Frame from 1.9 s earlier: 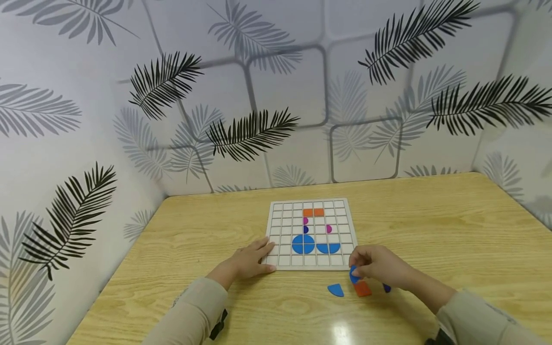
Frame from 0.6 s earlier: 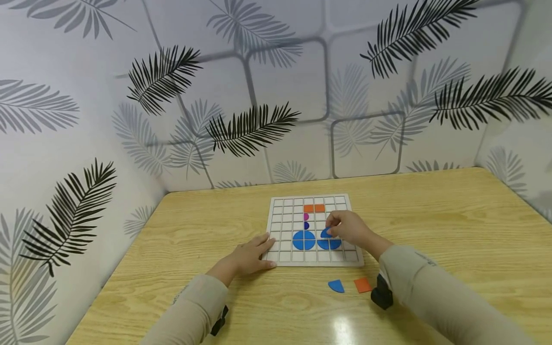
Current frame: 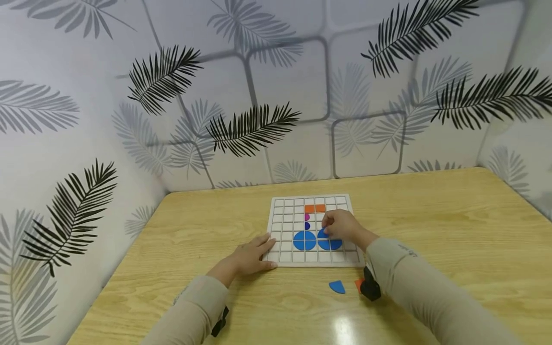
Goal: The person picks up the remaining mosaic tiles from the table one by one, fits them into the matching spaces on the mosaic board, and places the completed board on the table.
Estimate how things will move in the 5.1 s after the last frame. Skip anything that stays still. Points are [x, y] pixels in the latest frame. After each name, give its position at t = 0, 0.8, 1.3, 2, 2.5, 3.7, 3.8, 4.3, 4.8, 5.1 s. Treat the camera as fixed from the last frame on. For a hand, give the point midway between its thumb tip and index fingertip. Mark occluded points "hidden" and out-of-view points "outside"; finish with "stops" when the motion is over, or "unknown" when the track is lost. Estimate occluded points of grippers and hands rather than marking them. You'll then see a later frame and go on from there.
right hand: [322, 225] [321, 227] [320, 228] [322, 228] [326, 239] [337, 279] [336, 280] [336, 278] [333, 279] [331, 281]

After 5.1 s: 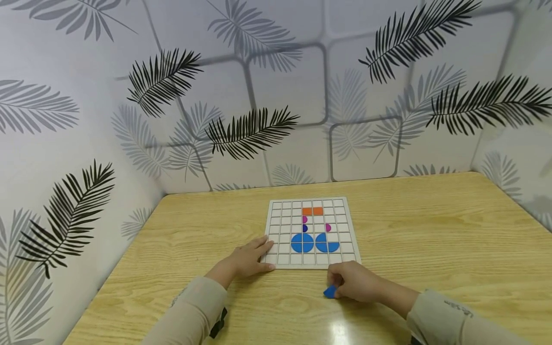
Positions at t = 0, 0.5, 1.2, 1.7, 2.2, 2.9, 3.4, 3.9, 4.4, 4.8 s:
blue quarter-circle tile: [330, 291] [331, 284] [339, 260] [339, 247] [340, 236] [335, 234] [334, 236] stops
right hand: [329, 283] [331, 275] [337, 251] [336, 237] [337, 228] [331, 227] [328, 227] stops

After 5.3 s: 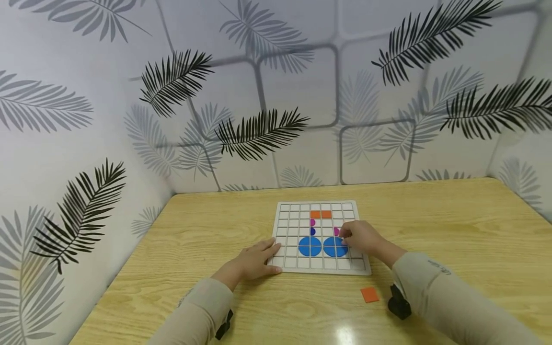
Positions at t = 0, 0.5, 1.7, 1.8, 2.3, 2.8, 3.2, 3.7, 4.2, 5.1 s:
dark blue semicircle tile: [396, 292] [396, 292] [395, 291] [396, 292] [395, 290] [397, 289] [392, 287] [386, 284] [371, 262] [346, 224]
right hand: [337, 234] [347, 240] [385, 280] [386, 284] [384, 284] [385, 282] [382, 279] [377, 271] [365, 251] [342, 218]

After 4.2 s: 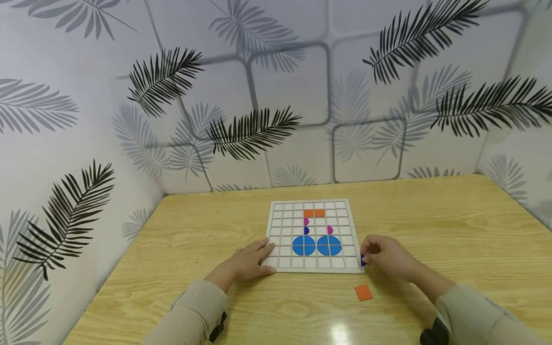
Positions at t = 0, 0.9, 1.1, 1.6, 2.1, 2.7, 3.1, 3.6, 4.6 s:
dark blue semicircle tile: [363, 260] [339, 223] [335, 219] [333, 220] stops
right hand: [357, 250] [335, 217] [332, 214] [329, 213] [327, 214] [326, 215] [327, 215] [333, 226] [354, 269]

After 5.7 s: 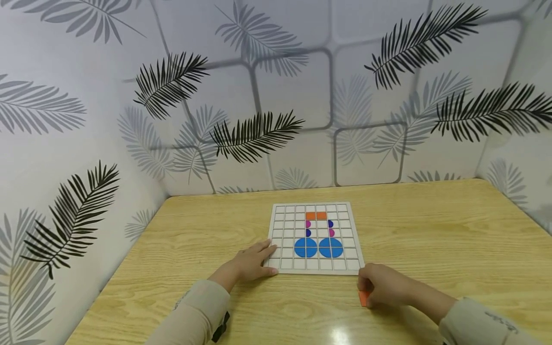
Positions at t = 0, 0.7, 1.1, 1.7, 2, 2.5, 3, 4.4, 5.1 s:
orange square tile: [364, 298] [363, 291] [359, 282] [352, 252] [347, 241] [342, 229] [337, 217] [333, 215] [332, 216]
right hand: [359, 288] [358, 279] [355, 268] [349, 242] [344, 232] [340, 221] [336, 211] [332, 208] [329, 211]

